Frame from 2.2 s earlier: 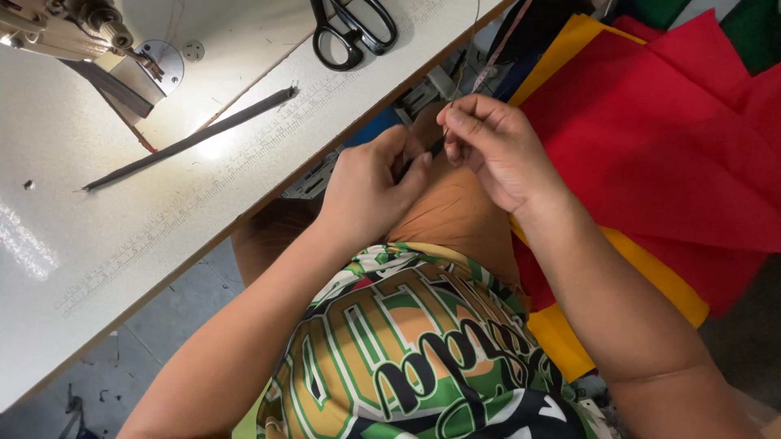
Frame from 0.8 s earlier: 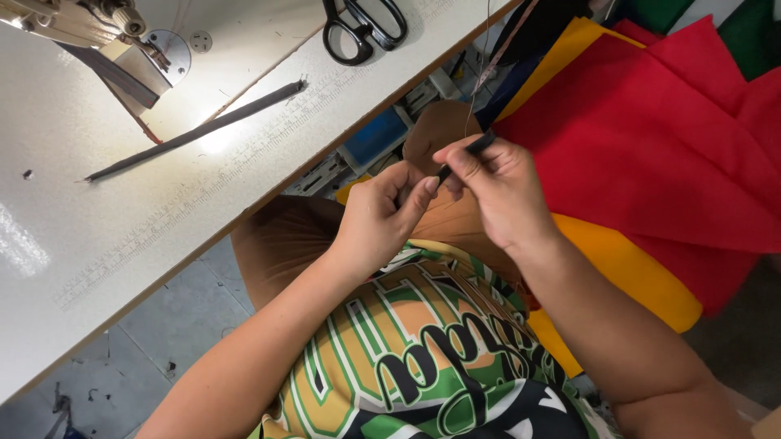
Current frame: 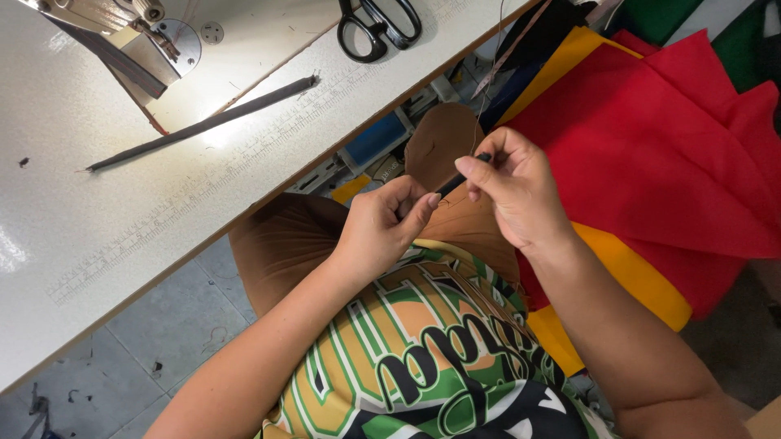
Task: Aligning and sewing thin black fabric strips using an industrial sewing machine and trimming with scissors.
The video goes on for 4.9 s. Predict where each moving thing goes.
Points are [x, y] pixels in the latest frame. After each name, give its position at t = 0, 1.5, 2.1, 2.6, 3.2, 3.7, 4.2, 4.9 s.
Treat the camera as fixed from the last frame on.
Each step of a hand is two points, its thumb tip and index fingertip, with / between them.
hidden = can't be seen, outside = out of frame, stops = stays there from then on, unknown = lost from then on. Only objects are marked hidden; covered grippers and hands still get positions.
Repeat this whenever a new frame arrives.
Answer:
thin black fabric strip: [449, 185] [499, 157] [226, 152] [204, 157] [216, 154] stops
thin black fabric strip: [112, 57] [112, 57] [112, 57] [112, 57] [112, 57] [112, 57] [243, 109] [446, 189]
left hand: [431, 198]/[427, 211] [425, 208]/[412, 222] [134, 182]/[126, 206] [153, 182]/[115, 152] [239, 179]/[185, 125] [206, 141]/[173, 106] unknown
right hand: [460, 161]/[477, 165] [569, 95]/[556, 111] [309, 103]/[336, 107] [266, 129]/[270, 91] [262, 162]/[253, 80] [314, 117]/[307, 52] [416, 196]/[395, 184] [458, 154]/[417, 158]

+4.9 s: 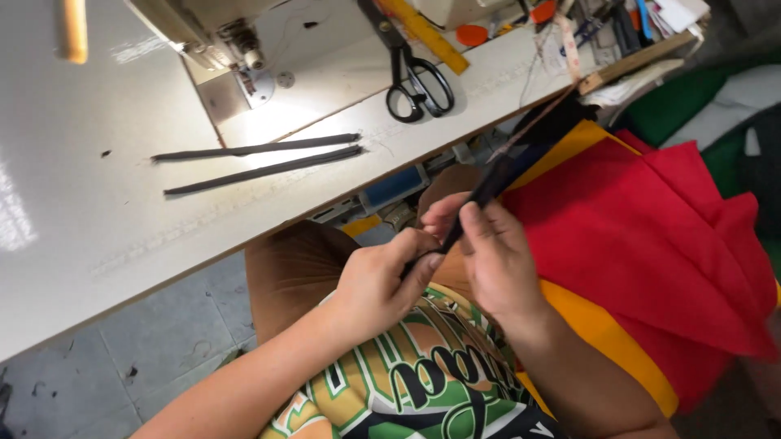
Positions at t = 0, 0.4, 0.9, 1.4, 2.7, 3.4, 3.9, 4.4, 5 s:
thin black fabric strip: [454, 232] [454, 245] [445, 242] [449, 244] [477, 291] [490, 275] [500, 273] [506, 229] [519, 174]
thin turning wire: [525, 88] [525, 88] [525, 88] [525, 88] [522, 126] [538, 129] [541, 125] [538, 119] [544, 82]
left hand: [431, 258]/[431, 250] [423, 268]/[415, 274] [419, 272]/[412, 276] [419, 267]/[413, 279] [488, 198]/[492, 207] [505, 186]/[508, 200] [532, 185]/[526, 195] [515, 171]/[507, 195] [514, 202]/[491, 215]
right hand: [468, 203]/[433, 202] [522, 191]/[502, 190] [514, 181]/[493, 179] [516, 179]/[502, 181] [479, 249]/[472, 248] [497, 230]/[492, 230] [517, 226]/[503, 230] [519, 181]/[506, 185] [543, 122]/[517, 126]

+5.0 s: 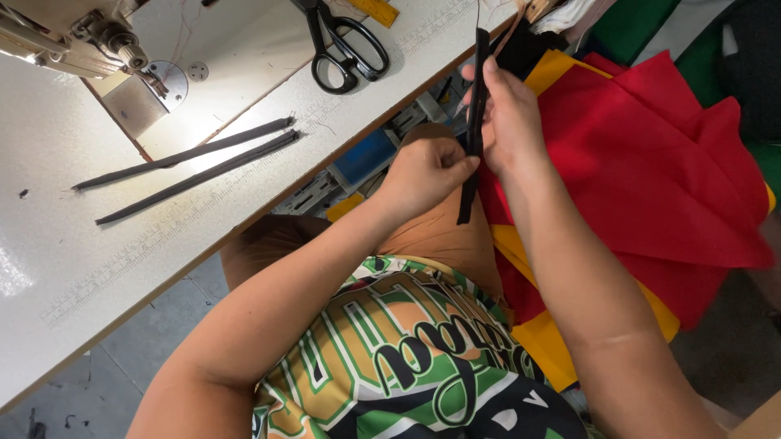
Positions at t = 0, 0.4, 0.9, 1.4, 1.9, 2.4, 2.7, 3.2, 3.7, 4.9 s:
thin black fabric strip: [475, 127] [470, 93] [466, 86] [460, 84] [461, 80] [464, 85] [460, 88] [457, 91] [454, 94] [455, 87]
left hand: [473, 159]/[452, 177] [468, 112]/[464, 129] [462, 118]/[452, 135] [459, 126]/[451, 141] [448, 139]/[442, 152] [448, 151]/[441, 160] [443, 158]/[438, 170] [437, 160]/[431, 179] [431, 162]/[435, 187] [442, 170]/[422, 196]
right hand: [489, 63]/[465, 74] [473, 149]/[458, 164] [456, 148]/[455, 158] [451, 159]/[447, 163] [446, 169]/[443, 168] [444, 178]/[451, 178] [438, 181]/[445, 181] [442, 128]/[435, 138] [437, 132]/[429, 140] [449, 100]/[439, 119]

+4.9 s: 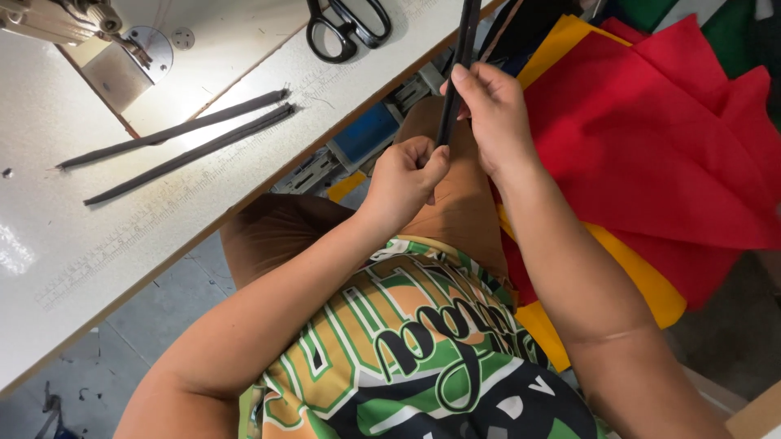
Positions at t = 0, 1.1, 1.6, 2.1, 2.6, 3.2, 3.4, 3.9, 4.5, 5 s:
thin black fabric strip: [463, 56] [466, 57] [463, 54] [468, 62] [461, 65] [466, 61] [468, 59] [467, 65] [461, 79] [459, 84]
left hand: [447, 148]/[426, 176] [452, 162]/[452, 204] [447, 130]/[450, 170] [451, 122]/[451, 168] [450, 138]/[451, 176] [452, 152]/[429, 189] [453, 141]/[447, 180] [454, 143]/[452, 182] [430, 145]/[445, 177] [431, 149]/[441, 181]
right hand: [456, 71]/[444, 92] [447, 80]/[437, 106] [445, 77]/[435, 104] [447, 82]/[439, 108] [444, 90]/[429, 116] [452, 87]/[437, 118] [452, 81]/[436, 112] [445, 98]/[431, 128] [450, 152]/[436, 153] [452, 137]/[444, 152]

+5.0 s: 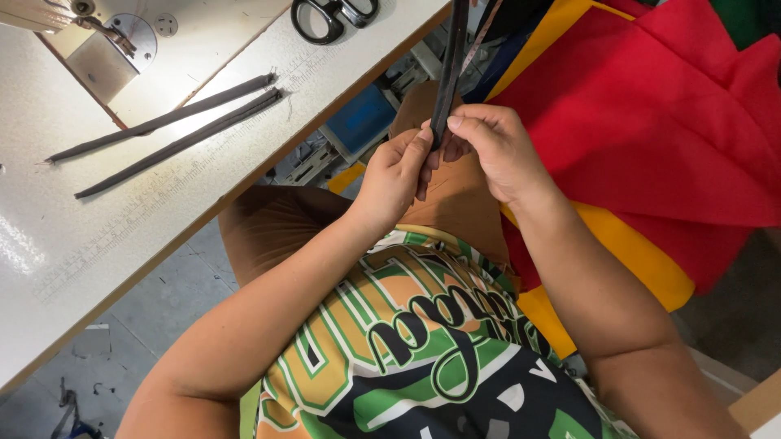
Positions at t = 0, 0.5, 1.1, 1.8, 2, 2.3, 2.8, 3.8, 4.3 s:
thin black fabric strip: [453, 61] [453, 64] [462, 61] [463, 54] [452, 53] [453, 66] [469, 86] [469, 92] [483, 124]
left hand: [426, 131]/[437, 164] [428, 132]/[434, 169] [468, 130]/[440, 140] [445, 130]/[440, 156] [437, 130]/[437, 154] [438, 149]/[440, 174] [436, 129]/[436, 151] [460, 163]/[456, 195] [472, 236]/[446, 258]
right hand: [446, 118]/[438, 133] [438, 136]/[436, 140] [449, 147]/[447, 149] [448, 152]/[446, 154] [458, 148]/[453, 148] [453, 136]/[424, 130] [465, 133]/[441, 149] [470, 130]/[422, 132] [476, 181]/[437, 201]

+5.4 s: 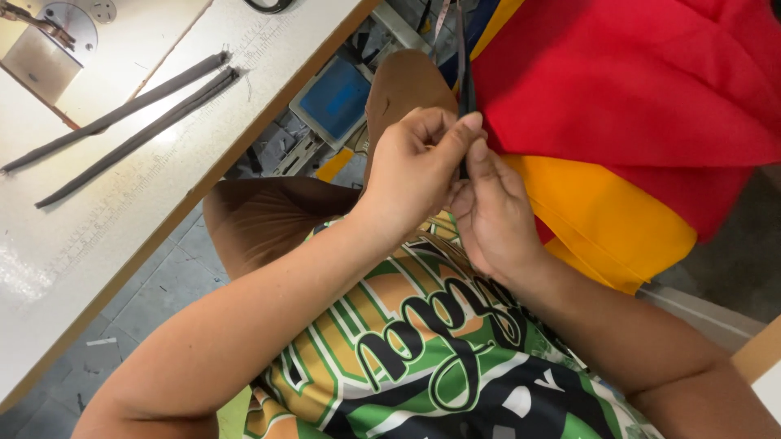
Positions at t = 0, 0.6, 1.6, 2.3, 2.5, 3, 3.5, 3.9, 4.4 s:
thin black fabric strip: [466, 104] [476, 142] [488, 176] [495, 176] [508, 188] [495, 183] [507, 189] [507, 186] [513, 187]
thin turning wire: [460, 12] [462, 23] [468, 44] [475, 41] [484, 41] [476, 49] [483, 46] [486, 51] [489, 58]
left hand: [468, 118]/[471, 141] [478, 125]/[463, 150] [498, 164]/[477, 189] [509, 183]/[488, 206] [520, 207]/[497, 225] [507, 176]/[492, 200] [514, 170]/[501, 196] [527, 191]/[510, 217] [535, 216]/[511, 236]
right hand: [478, 133]/[447, 165] [480, 170]/[455, 214] [499, 224]/[476, 268] [505, 230]/[486, 278] [515, 253]/[499, 298] [505, 220]/[486, 266] [524, 260]/[493, 287] [527, 273]/[511, 314] [524, 268]/[500, 286]

